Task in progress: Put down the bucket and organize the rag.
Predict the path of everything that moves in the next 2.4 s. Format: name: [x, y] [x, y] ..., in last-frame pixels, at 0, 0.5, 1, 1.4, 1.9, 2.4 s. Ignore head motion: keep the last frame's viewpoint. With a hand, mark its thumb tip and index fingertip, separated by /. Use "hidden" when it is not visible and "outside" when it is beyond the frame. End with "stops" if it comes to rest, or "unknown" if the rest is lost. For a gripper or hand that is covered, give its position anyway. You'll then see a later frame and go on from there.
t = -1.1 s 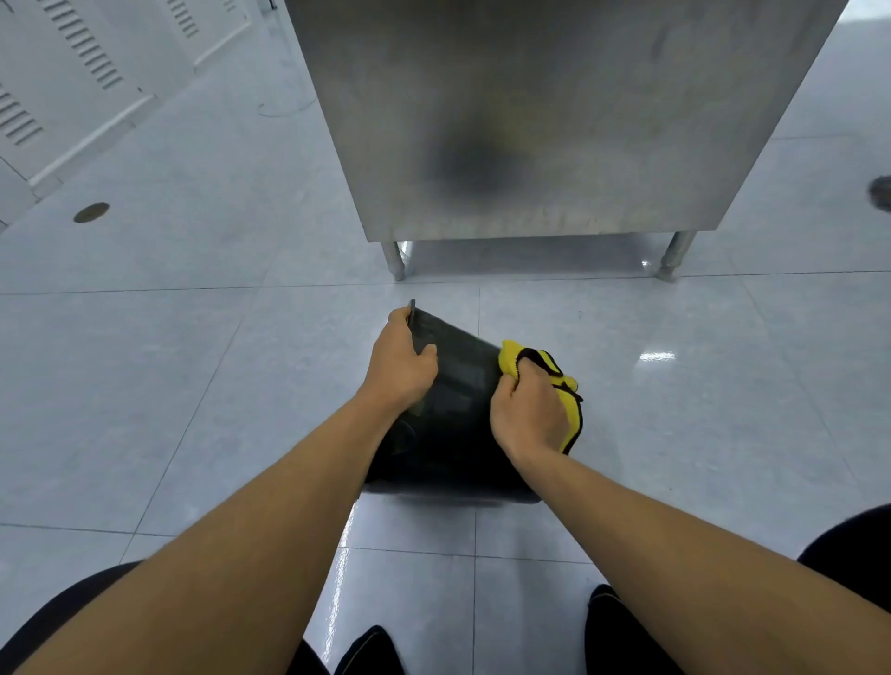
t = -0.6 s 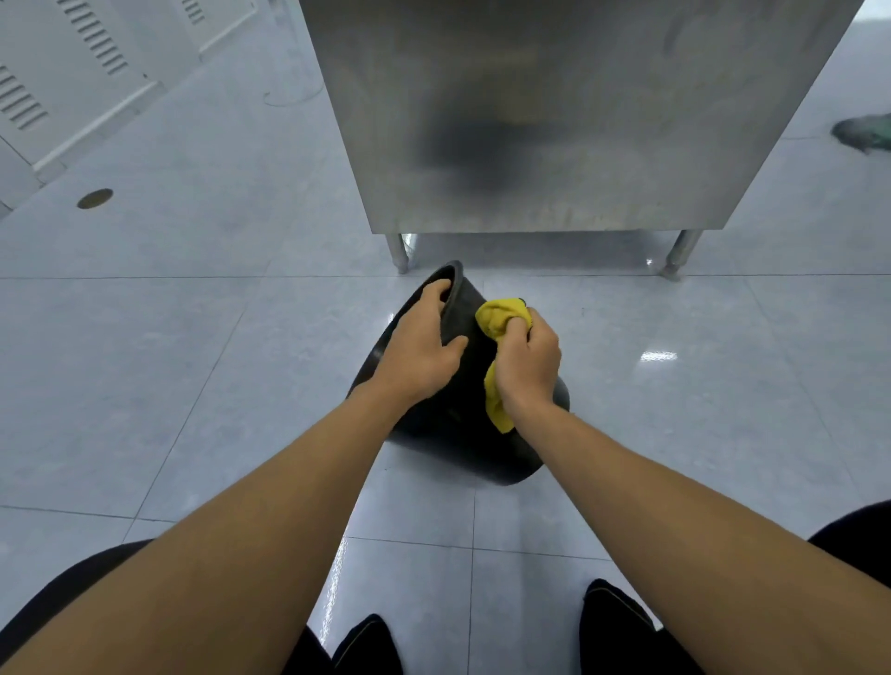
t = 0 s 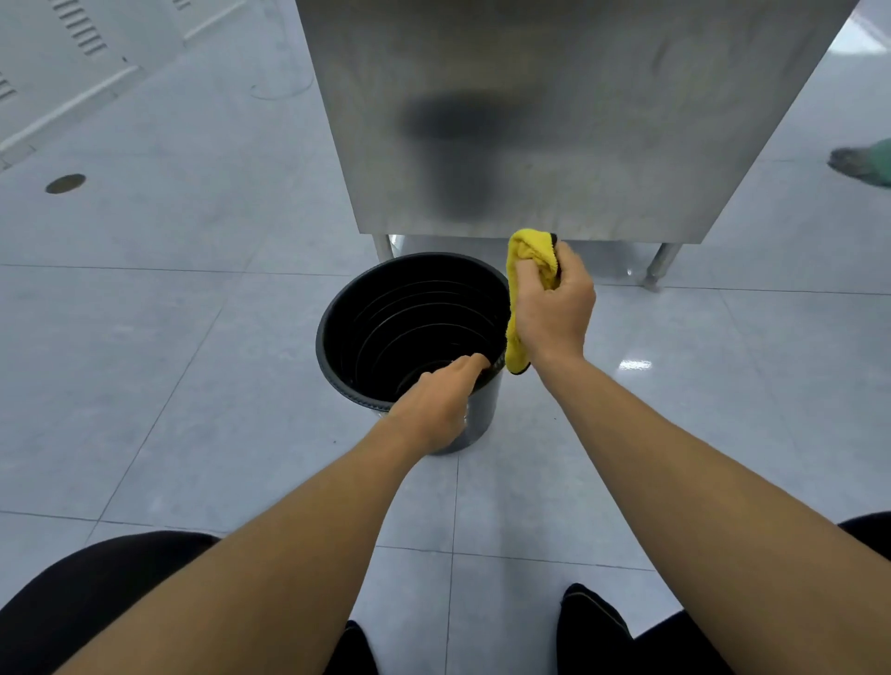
black plastic bucket: [418, 348] [427, 365] stops
yellow rag with black trim: [526, 285] [486, 298] [501, 335] [505, 390] [484, 450] [481, 432]
left hand: [457, 402]/[487, 370] [474, 325]/[400, 233] [433, 336]/[447, 327] [451, 402]/[454, 392] [462, 433]/[469, 416] [449, 402]/[422, 418]
right hand: [527, 255]/[523, 268] [461, 280]/[460, 272] [526, 340]/[540, 324] [526, 416]/[547, 388] [489, 429]/[474, 434] [486, 394]/[481, 400]

